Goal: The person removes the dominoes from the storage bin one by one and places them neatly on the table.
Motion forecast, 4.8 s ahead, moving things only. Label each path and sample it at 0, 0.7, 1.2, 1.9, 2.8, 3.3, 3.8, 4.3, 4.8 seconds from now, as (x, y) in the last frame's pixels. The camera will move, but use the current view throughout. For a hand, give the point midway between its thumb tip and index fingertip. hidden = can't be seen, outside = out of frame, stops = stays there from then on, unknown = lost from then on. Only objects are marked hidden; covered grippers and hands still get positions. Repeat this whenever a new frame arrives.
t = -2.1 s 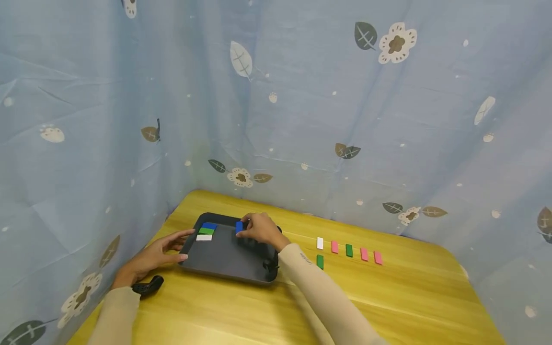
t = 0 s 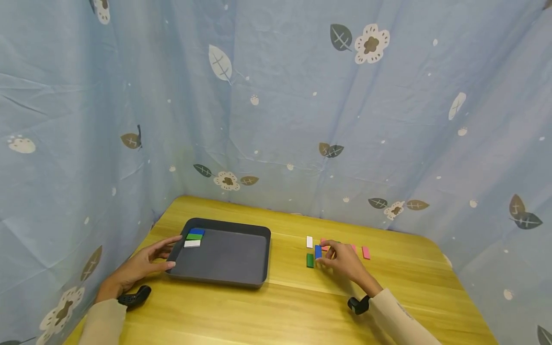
blue domino: (318, 252) (325, 260) stops
right hand: (315, 254) (321, 263) (324, 264) (322, 249) (266, 222) (233, 222) (213, 228) (201, 235) (193, 243)

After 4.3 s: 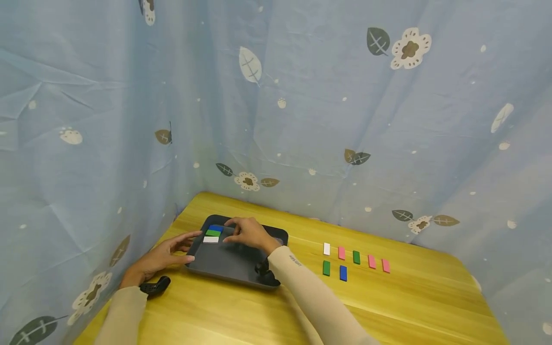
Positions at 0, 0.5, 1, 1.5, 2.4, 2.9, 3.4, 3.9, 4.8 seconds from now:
white domino: (210, 240) (210, 240) (210, 240) (209, 242) (217, 245) (217, 246) (214, 247) (215, 247) (258, 237)
right hand: (220, 233) (212, 241) (208, 245) (203, 246) (217, 245) (215, 248) (215, 250) (212, 248) (255, 239)

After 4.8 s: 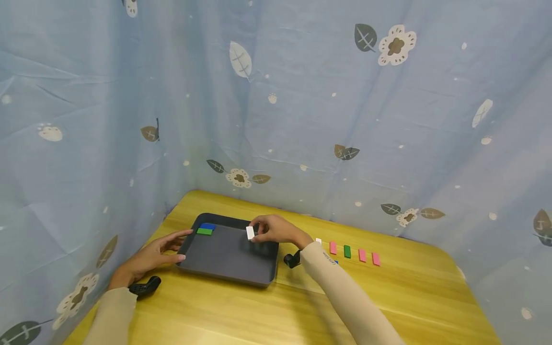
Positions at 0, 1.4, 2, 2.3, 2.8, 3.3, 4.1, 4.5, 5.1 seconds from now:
white domino: (250, 233) (329, 248) (346, 260) (351, 264) (353, 269) stops
right hand: (247, 235) (326, 251) (344, 263) (349, 267) (351, 271) (349, 273) (339, 248) (315, 236) (281, 226)

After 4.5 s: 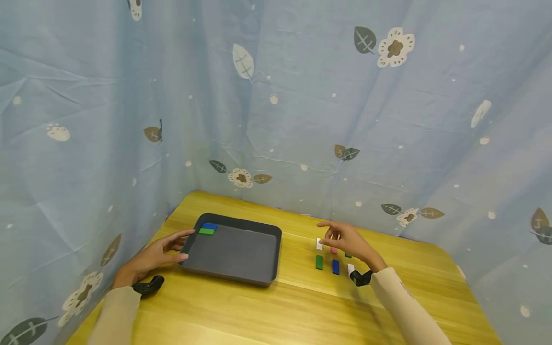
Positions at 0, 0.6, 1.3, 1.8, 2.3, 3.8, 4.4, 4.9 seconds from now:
blue domino: (210, 226) (210, 226) (210, 226) (210, 226) (210, 226) (208, 233) (210, 235) (225, 230)
right hand: (316, 235) (282, 225) (244, 227) (226, 230) (220, 231) (206, 234) (208, 236) (223, 230)

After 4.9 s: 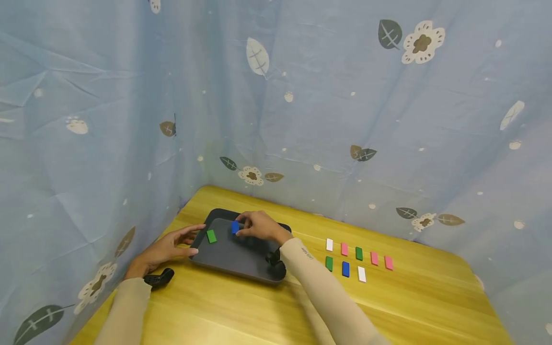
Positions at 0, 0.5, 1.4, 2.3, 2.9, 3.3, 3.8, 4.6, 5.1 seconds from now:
blue domino: (235, 228) (254, 226) (306, 231) (347, 254) (369, 267) (375, 272) (383, 276) (379, 279) (379, 279)
right hand: (233, 228) (252, 227) (303, 232) (343, 255) (367, 268) (373, 273) (380, 277) (378, 273) (359, 250)

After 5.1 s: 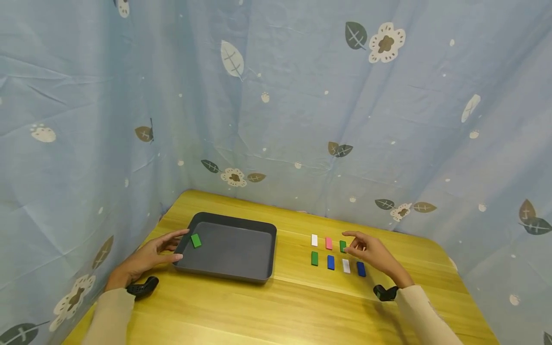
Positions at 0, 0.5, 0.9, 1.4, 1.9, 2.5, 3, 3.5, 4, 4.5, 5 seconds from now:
green domino: (196, 241) (196, 241) (196, 241) (196, 241) (196, 241) (196, 241) (196, 241) (195, 241) (195, 242) (213, 233) (243, 228)
right hand: (340, 243) (310, 228) (280, 226) (240, 228) (214, 234) (203, 241) (200, 241) (194, 243) (193, 243) (211, 234) (240, 230)

